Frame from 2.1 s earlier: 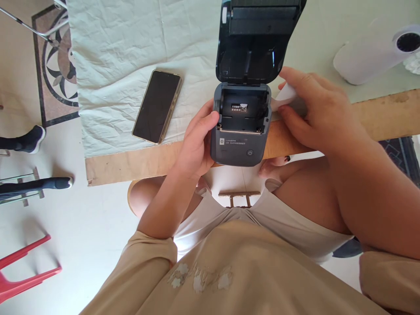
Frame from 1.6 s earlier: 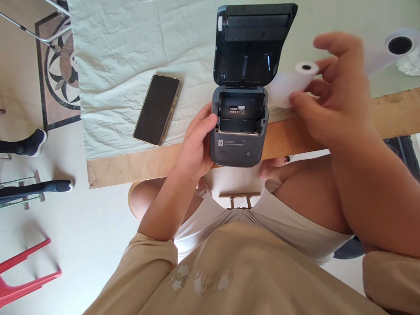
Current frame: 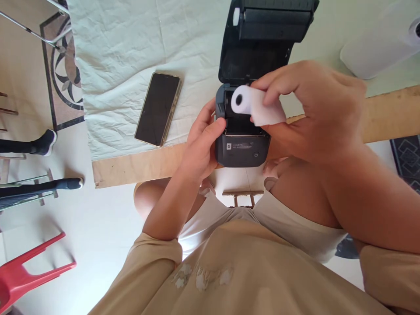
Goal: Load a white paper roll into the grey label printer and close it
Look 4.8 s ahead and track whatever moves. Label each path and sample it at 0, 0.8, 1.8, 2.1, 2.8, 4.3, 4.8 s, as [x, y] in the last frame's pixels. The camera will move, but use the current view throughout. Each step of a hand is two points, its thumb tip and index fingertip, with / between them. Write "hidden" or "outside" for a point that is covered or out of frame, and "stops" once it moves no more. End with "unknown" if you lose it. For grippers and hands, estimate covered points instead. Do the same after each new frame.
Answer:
grey label printer: [243, 121] [250, 126] [249, 120] [248, 118] [242, 127] [230, 116] [230, 116]
white paper roll with narrow core: [256, 103] [252, 141] [248, 162] [249, 158] [242, 158] [307, 50] [290, 66]
left hand: [223, 111]/[231, 100] [247, 147]/[238, 96] [242, 124]/[239, 104] [221, 100]/[236, 94] [217, 106]/[230, 97] [203, 107]/[218, 96] [203, 103]/[218, 99]
right hand: [254, 112]/[255, 104] [316, 79]/outside [254, 142]/[243, 72] [268, 155]/[243, 69] [246, 143]/[234, 85] [286, 70]/[295, 47] outside

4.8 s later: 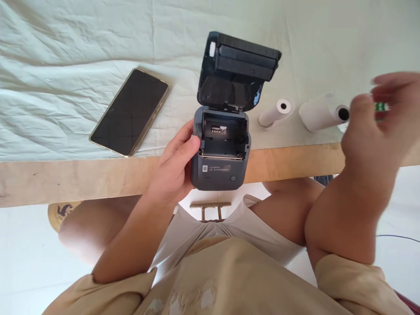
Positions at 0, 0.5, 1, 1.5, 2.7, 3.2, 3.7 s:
grey label printer: [222, 143] [222, 143] [222, 145] [221, 145] [222, 148] [228, 148] [221, 152]
white paper roll with wide black core: [324, 114] [348, 85] [334, 98] [335, 86] [232, 143] [228, 160] [219, 189]
left hand: [198, 126]/[211, 123] [200, 128]/[211, 126] [200, 129]/[212, 124] [201, 127]/[213, 122] [208, 131]/[212, 120] [224, 171]/[214, 120] [206, 144]/[210, 133]
right hand: [345, 106]/[353, 87] [331, 119]/[368, 65] [356, 88]/[333, 85] [358, 78]/[342, 70] [245, 145]/[240, 154] unknown

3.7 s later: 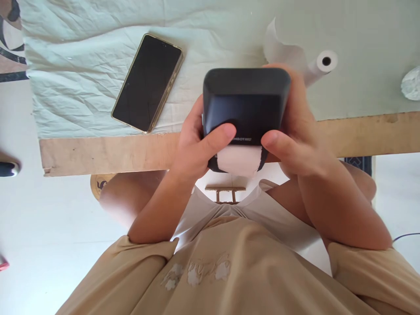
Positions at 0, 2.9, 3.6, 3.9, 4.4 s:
white paper roll with narrow core: [318, 67] [318, 67] [312, 75] [310, 75] [307, 82]
white paper roll with wide black core: [240, 159] [397, 53] [382, 58] stops
left hand: [226, 108]/[229, 99] [213, 89]/[239, 100] [216, 85]/[241, 102] [212, 91]/[236, 101] [216, 90]/[240, 99]
right hand: [263, 133]/[252, 76] [333, 80]/[363, 45] [295, 94]/[296, 61] [291, 96]/[299, 57] [281, 96]/[295, 79]

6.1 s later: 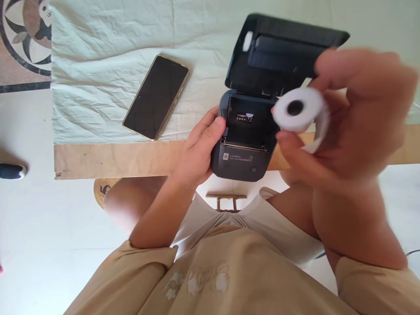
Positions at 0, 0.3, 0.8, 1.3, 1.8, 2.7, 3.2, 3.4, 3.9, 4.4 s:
white paper roll with narrow core: hidden [273, 116] [248, 138] [249, 141] [246, 161] [247, 168] [249, 167] [249, 167] [249, 170] [246, 167]
left hand: [224, 106]/[239, 114] [220, 104]/[236, 113] [213, 104]/[238, 115] [247, 135]/[234, 107] [246, 139]/[230, 106] [248, 128]/[233, 108] [249, 130]/[235, 106] [252, 132]/[237, 109] [247, 135]/[238, 111] [244, 117]/[238, 109]

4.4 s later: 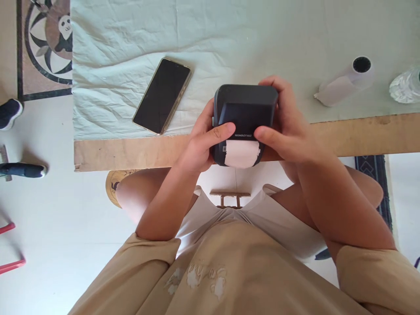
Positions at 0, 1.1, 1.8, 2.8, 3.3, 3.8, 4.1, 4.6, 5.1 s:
grey label printer: [243, 123] [247, 122] [251, 126] [246, 120] [246, 121] [245, 121] [245, 121] [249, 121] [253, 124]
white paper roll with narrow core: [241, 153] [244, 150] [255, 125] [300, 82] stops
white paper roll with wide black core: [346, 81] [346, 81] [346, 81] [346, 81] [308, 92] [274, 101] [254, 106] [250, 131] [251, 153]
left hand: [235, 104]/[234, 100] [220, 95]/[235, 104] [239, 124]/[235, 98] [236, 116]/[229, 89] [238, 116]/[232, 95] [238, 114]/[233, 95] [241, 114]/[235, 94] [252, 122]/[236, 93] [243, 147]/[236, 97]
right hand: [252, 130]/[253, 88] [259, 137]/[257, 102] [261, 128]/[249, 111] [347, 70]/[370, 22] unknown

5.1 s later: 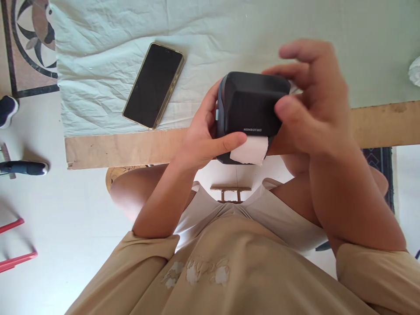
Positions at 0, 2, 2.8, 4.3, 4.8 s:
white paper roll with narrow core: [305, 65] [305, 65] [303, 69] [353, 48] [254, 106]
white paper roll with wide black core: [249, 150] [419, 32] [378, 52] stops
left hand: [240, 142]/[233, 87] [236, 89]/[236, 84] stops
right hand: [276, 103]/[267, 60] [371, 53]/[406, 12] [275, 91]/[292, 54] [328, 63]/[362, 2] [271, 109]/[264, 114]

